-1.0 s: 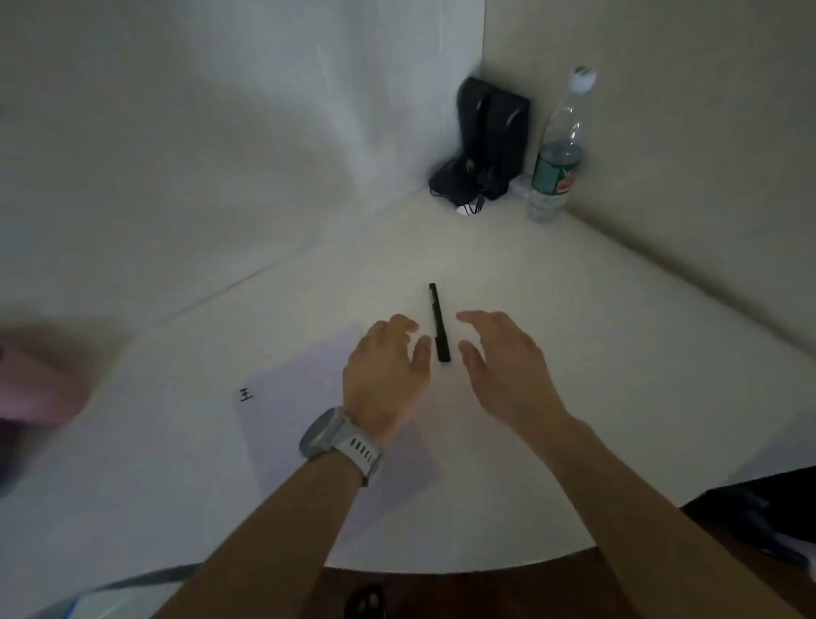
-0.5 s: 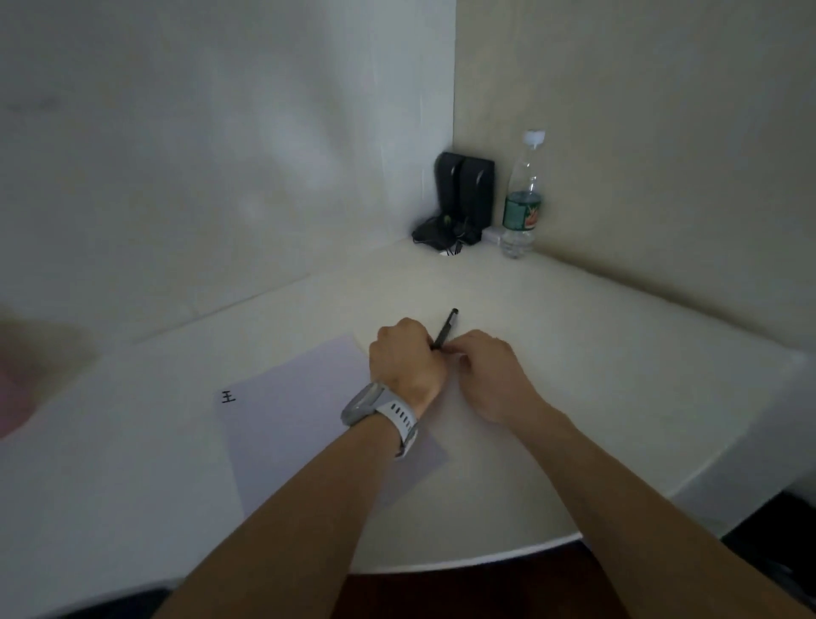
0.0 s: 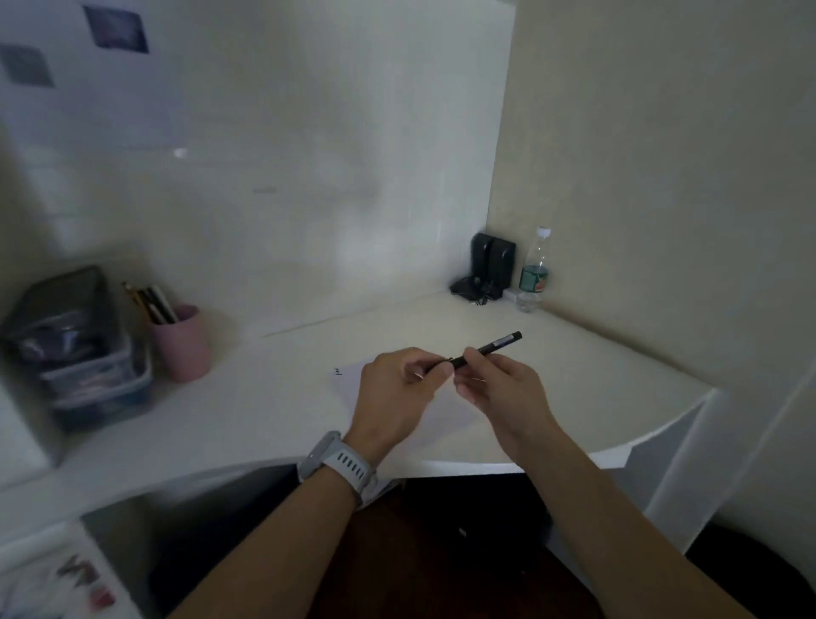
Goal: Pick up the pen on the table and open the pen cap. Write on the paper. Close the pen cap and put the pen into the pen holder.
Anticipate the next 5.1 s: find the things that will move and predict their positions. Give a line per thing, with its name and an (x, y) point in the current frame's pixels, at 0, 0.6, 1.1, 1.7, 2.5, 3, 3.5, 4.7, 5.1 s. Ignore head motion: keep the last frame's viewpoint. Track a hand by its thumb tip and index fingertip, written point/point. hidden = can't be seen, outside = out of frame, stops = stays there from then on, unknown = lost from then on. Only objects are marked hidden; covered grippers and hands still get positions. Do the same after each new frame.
black marker pen: (488, 348) (434, 368) (394, 335) (380, 343) (374, 347) (374, 348) (383, 340) (384, 323) (379, 326)
black pen cap: hidden hidden (308, 352) (315, 345) (313, 345) (313, 344) (314, 345) (331, 336) (335, 338)
left hand: (446, 365)/(449, 370) (379, 391)/(384, 413) (301, 348)/(307, 371) (325, 365)/(322, 359) (322, 367)/(316, 357) (321, 367)/(314, 356) (322, 367)/(314, 357) (328, 339)/(333, 334) (333, 342)/(336, 337)
right hand: (466, 353)/(456, 364) (414, 370)/(398, 397) (379, 339)/(376, 338) (362, 354)/(361, 354) (361, 361)/(357, 358) (360, 361)/(355, 360) (366, 352)/(362, 350) (377, 327)/(371, 324) (371, 331)/(364, 328)

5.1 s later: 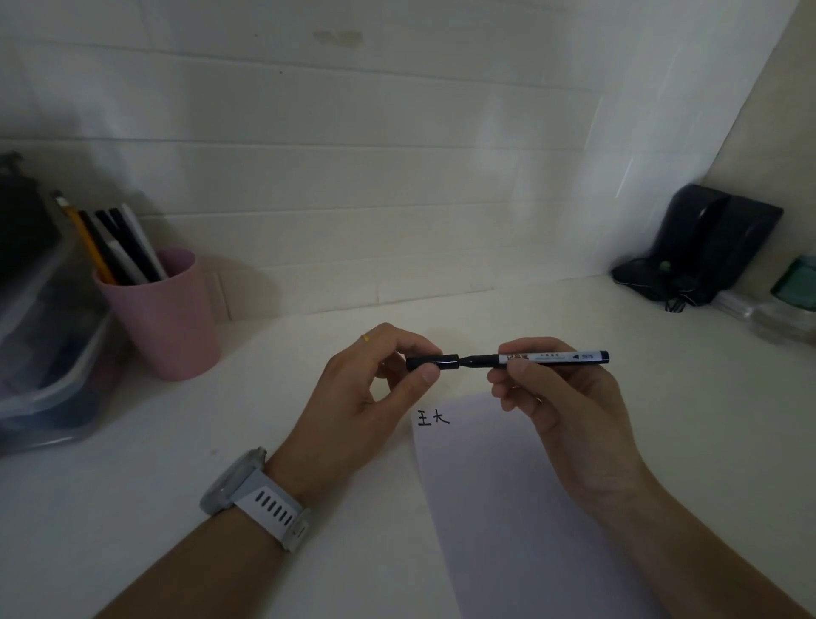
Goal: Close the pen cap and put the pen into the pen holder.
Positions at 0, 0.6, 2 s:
black marker pen: (537, 360) (505, 372) (51, 142)
black pen cap: (432, 362) (437, 377) (45, 227)
left hand: (427, 367)/(435, 358) (436, 377)/(438, 366) (61, 434)/(92, 467)
right hand: (516, 367)/(502, 356) (489, 382)/(471, 368) (74, 167)/(60, 54)

